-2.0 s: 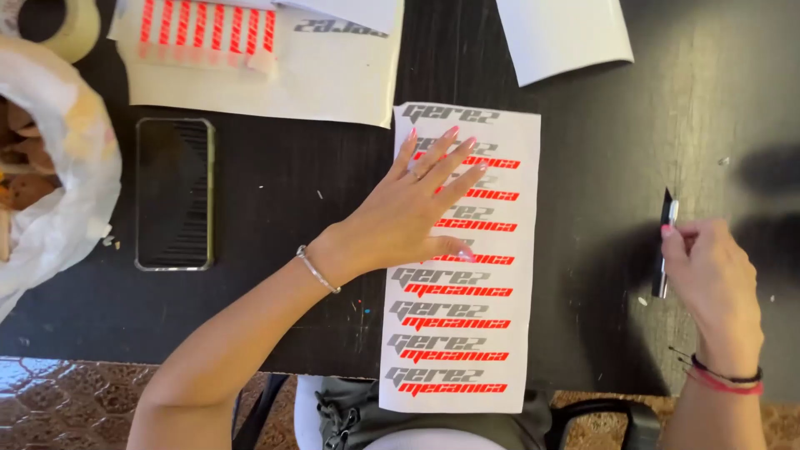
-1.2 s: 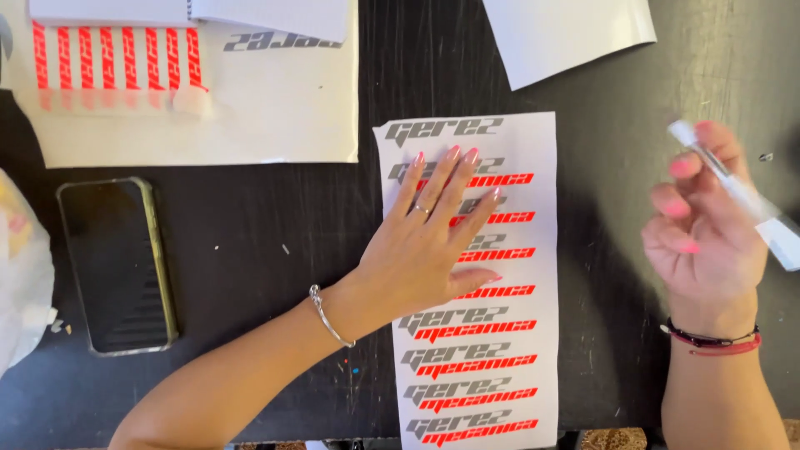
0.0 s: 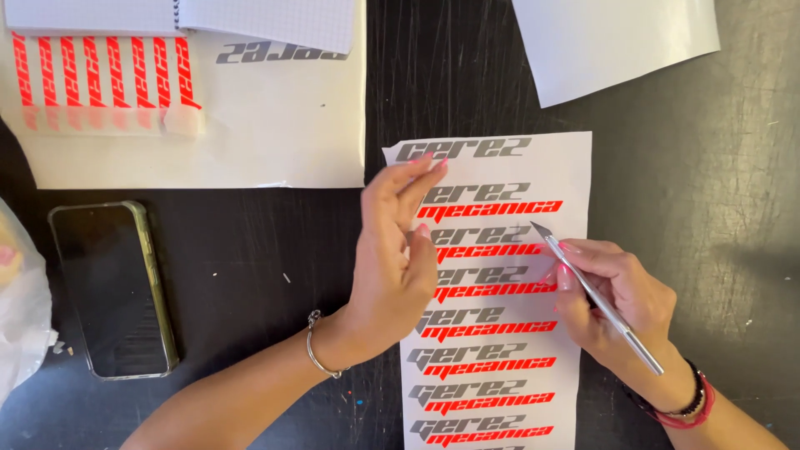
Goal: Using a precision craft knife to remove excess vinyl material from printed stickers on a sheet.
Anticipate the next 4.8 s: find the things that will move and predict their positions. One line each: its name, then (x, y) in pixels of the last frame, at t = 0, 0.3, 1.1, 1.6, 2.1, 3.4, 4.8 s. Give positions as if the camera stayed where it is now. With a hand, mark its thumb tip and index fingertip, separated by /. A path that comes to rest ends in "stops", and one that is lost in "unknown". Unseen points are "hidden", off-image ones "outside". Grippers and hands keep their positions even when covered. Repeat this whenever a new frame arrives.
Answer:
silver precision craft knife: (598, 297) (636, 310) (784, 183) (770, 193) (741, 218) (572, 297) (579, 294)
left hand: (418, 231)/(418, 171) (416, 226)/(408, 168) (517, 352)/(527, 315) (517, 352)/(542, 294) (503, 357)/(534, 293) (513, 361)/(539, 293) (513, 361)/(540, 291)
right hand: (568, 269)/(570, 262) (594, 267)/(567, 274) (787, 172)/(766, 167) (760, 176)/(745, 185) (714, 178)/(724, 185) (556, 265)/(572, 271) (569, 262)/(575, 270)

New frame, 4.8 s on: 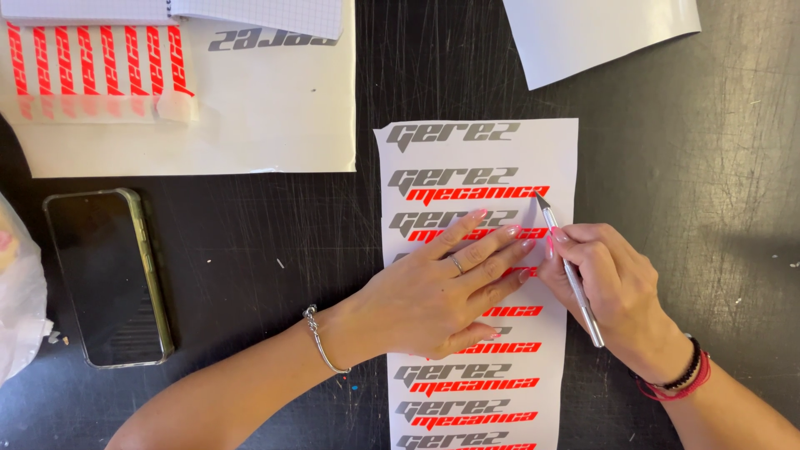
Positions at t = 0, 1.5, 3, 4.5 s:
silver precision craft knife: (570, 270) (605, 252) (580, 265) (579, 265)
right hand: (559, 240)/(565, 246) (576, 220)/(583, 217) (566, 239)/(567, 240) (567, 237)/(566, 241)

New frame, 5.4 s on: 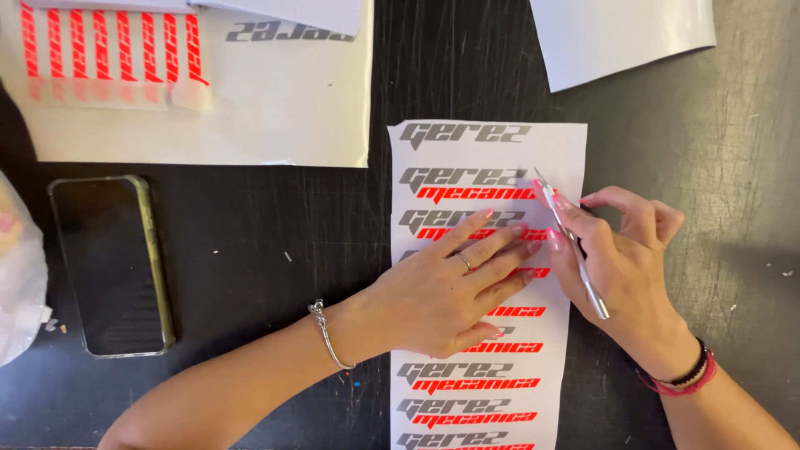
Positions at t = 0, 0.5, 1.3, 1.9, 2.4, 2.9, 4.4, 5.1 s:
silver precision craft knife: (571, 244) (566, 246) (701, 202) (686, 209) (590, 215) (579, 212) (590, 217) (563, 250)
left hand: (502, 334)/(534, 272) (513, 332)/(530, 272) (507, 313)/(520, 274) (507, 313)/(520, 281) (523, 328)/(522, 274) (511, 306)/(520, 274) (516, 308)/(513, 267) (515, 305)/(520, 267)
right hand: (564, 226)/(564, 214) (556, 230)/(558, 214) (685, 176)/(679, 163) (666, 189)/(667, 184) (589, 206)/(566, 210) (576, 200)/(552, 208) (580, 209)/(572, 214) (545, 237)/(545, 233)

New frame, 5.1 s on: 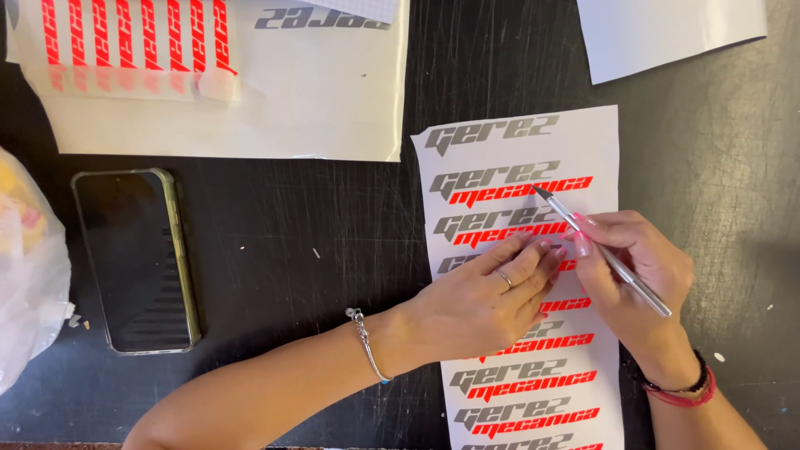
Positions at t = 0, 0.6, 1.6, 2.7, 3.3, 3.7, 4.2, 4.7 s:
silver precision craft knife: (602, 251) (599, 252) (604, 251) (579, 269) (566, 271) (563, 272) (561, 270) (610, 252)
left hand: (553, 307)/(557, 268) (554, 308)/(556, 267) (532, 239)/(537, 177) (539, 251)/(498, 215) (529, 244)/(500, 212) (524, 241)/(497, 215) (522, 241)/(494, 220) (521, 239)/(531, 196)
right hand: (584, 237)/(584, 233) (578, 240)/(579, 235) (584, 238)/(584, 238) (559, 252)/(572, 258) (548, 257)/(565, 260) (548, 255)/(561, 258) (548, 255)/(558, 257) (598, 240)/(607, 240)

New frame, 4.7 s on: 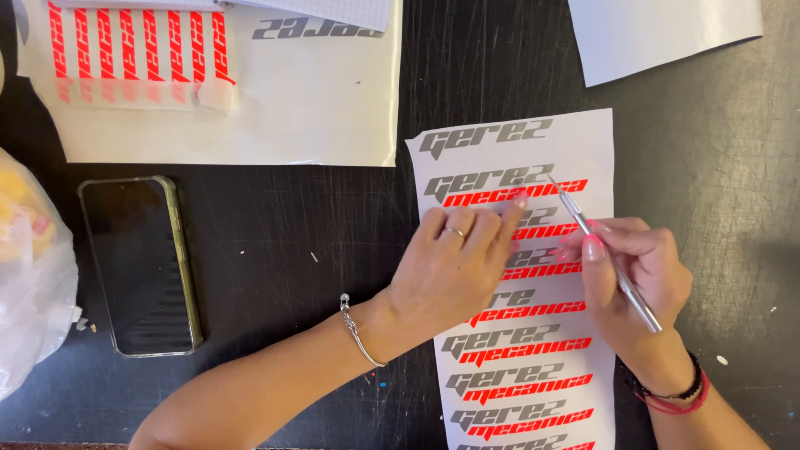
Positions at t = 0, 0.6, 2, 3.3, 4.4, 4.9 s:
silver precision craft knife: (605, 254) (570, 265) (558, 267) (558, 265) hidden (792, 126)
left hand: (516, 242)/(525, 199) (531, 247)/(497, 213) (529, 248)/(500, 205) (527, 247)/(498, 207) (538, 301)/(569, 293) (541, 363)/(581, 291)
right hand: (593, 243)/(602, 242) (554, 255)/(562, 253) (545, 258)/(555, 253) (545, 255)/(551, 252) unknown

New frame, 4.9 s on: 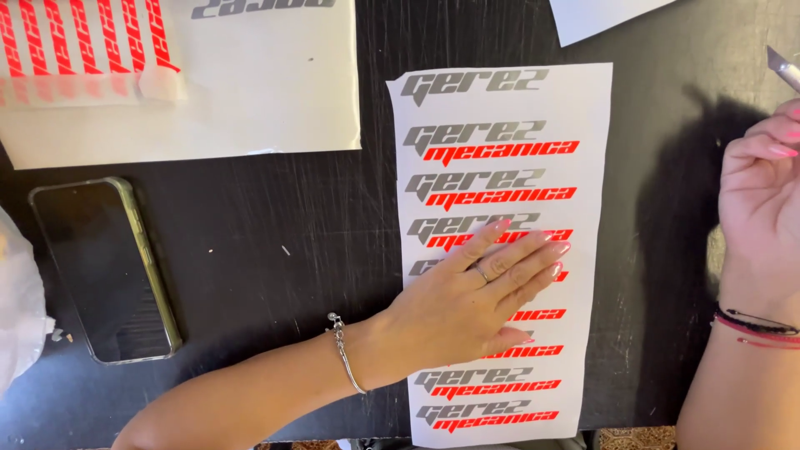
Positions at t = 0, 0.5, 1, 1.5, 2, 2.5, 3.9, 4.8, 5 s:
silver precision craft knife: (788, 71) (774, 71) (776, 95) (763, 94) (761, 95) (764, 97) (770, 102) outside (799, 95)
left hand: (527, 339)/(563, 263) (527, 340)/(562, 263) (529, 341)/(561, 263) (525, 347)/(561, 266) (522, 355)/(566, 275) (520, 354)/(568, 280) (520, 353)/(563, 278) (509, 314)/(515, 313) (448, 302)/(466, 307)
right hand: outside outside outside/(795, 108) (797, 134)/(788, 114) (796, 135)/(785, 116) (796, 131)/(788, 119) (796, 112)/(790, 109) (792, 77)/(793, 91) outside/(785, 90)

